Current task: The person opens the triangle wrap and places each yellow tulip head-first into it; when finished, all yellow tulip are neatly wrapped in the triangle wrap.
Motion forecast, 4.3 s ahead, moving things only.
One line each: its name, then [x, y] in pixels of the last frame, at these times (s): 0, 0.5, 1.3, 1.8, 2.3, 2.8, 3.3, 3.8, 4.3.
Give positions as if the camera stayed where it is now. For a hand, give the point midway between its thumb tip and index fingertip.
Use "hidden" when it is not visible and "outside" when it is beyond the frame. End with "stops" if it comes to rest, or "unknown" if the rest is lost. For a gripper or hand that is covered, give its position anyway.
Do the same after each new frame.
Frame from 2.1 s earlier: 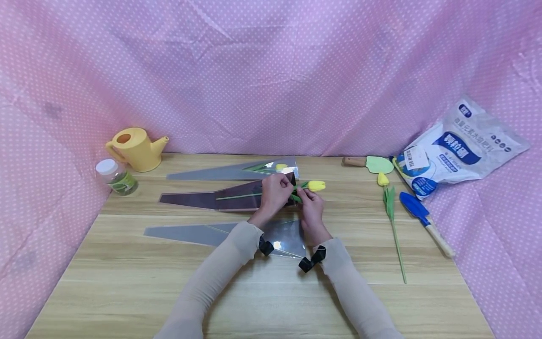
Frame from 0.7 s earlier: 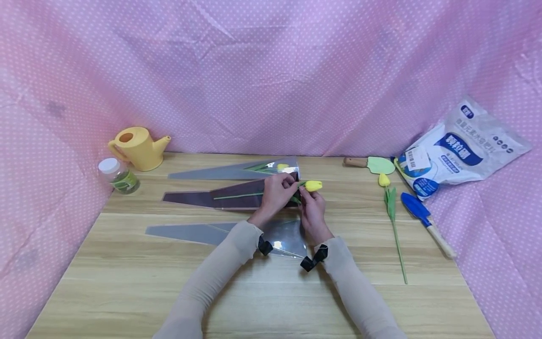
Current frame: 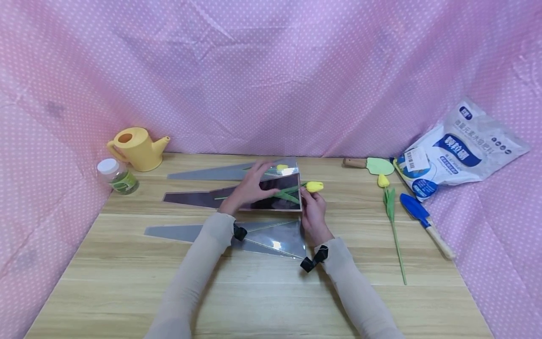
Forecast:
yellow tulip: [269, 193] [271, 193] [271, 192] [267, 193] [262, 194] [256, 195] [248, 196] [240, 196] [237, 196]
left hand: [276, 177] [271, 196] [267, 189] stops
right hand: [301, 187] [303, 186] [311, 185] [315, 185] [313, 188] [306, 191] [304, 190] [296, 192] [297, 197]

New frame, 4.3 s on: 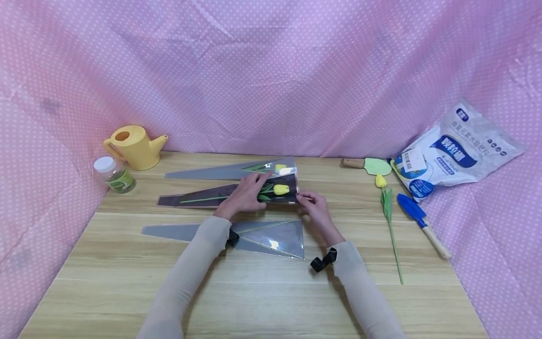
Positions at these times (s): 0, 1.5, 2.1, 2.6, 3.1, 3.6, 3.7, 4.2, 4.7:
left hand: [268, 188] [269, 197] [263, 193] [266, 217] [276, 247] unknown
right hand: [296, 197] [298, 207] [311, 203] [304, 223] [301, 239] [301, 240] [301, 238] [296, 235] [296, 228]

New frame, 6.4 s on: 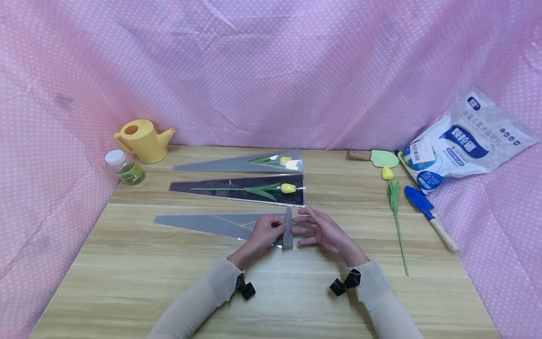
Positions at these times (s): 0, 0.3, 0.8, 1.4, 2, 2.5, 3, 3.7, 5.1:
right hand: [302, 211] [304, 210] [295, 212] [291, 213] [293, 214] [303, 223] [305, 229] [306, 229] [336, 205]

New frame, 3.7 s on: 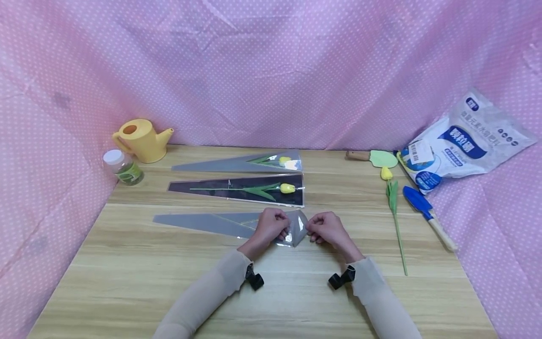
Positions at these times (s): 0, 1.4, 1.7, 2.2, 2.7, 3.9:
right hand: [306, 229] [335, 205] [366, 197] [399, 204] [398, 221] [396, 219]

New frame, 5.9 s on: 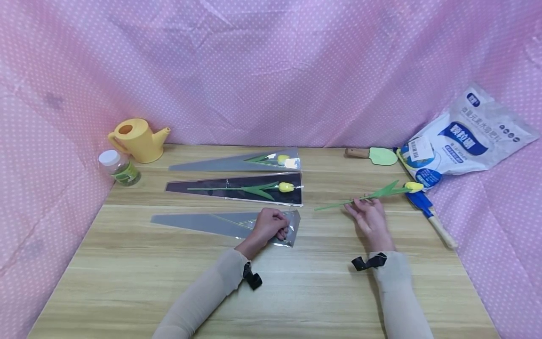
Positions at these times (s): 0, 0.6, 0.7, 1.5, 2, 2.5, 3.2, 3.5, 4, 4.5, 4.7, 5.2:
yellow tulip: [368, 198] [365, 198] [363, 197] [359, 210] [364, 209] [358, 212] [339, 207] [342, 206] [337, 207] [321, 208] [317, 209] [314, 210]
left hand: [287, 225] [287, 225] [287, 225] [287, 225] [287, 222] [294, 217] [297, 215] stops
right hand: [360, 199] [356, 198] [355, 198] [346, 211] [345, 212] [340, 212] [325, 209] [336, 203] [334, 205] [318, 208] [317, 208] [327, 203]

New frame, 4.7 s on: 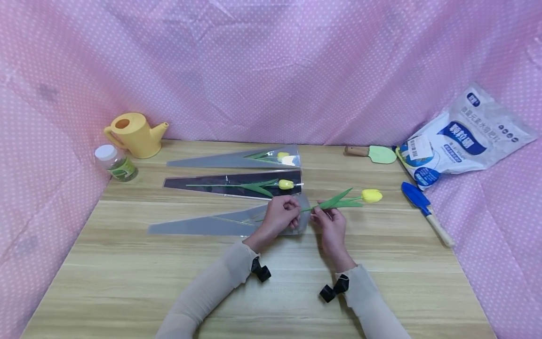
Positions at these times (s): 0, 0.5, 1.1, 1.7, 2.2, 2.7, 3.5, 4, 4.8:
yellow tulip: [318, 207] [314, 207] [313, 206] [325, 199] [312, 204] [313, 207] [323, 200] [312, 202] [309, 202]
right hand: [317, 206] [327, 201] [325, 201] [333, 194] [323, 200] [326, 202] [330, 197] [321, 199] [317, 199]

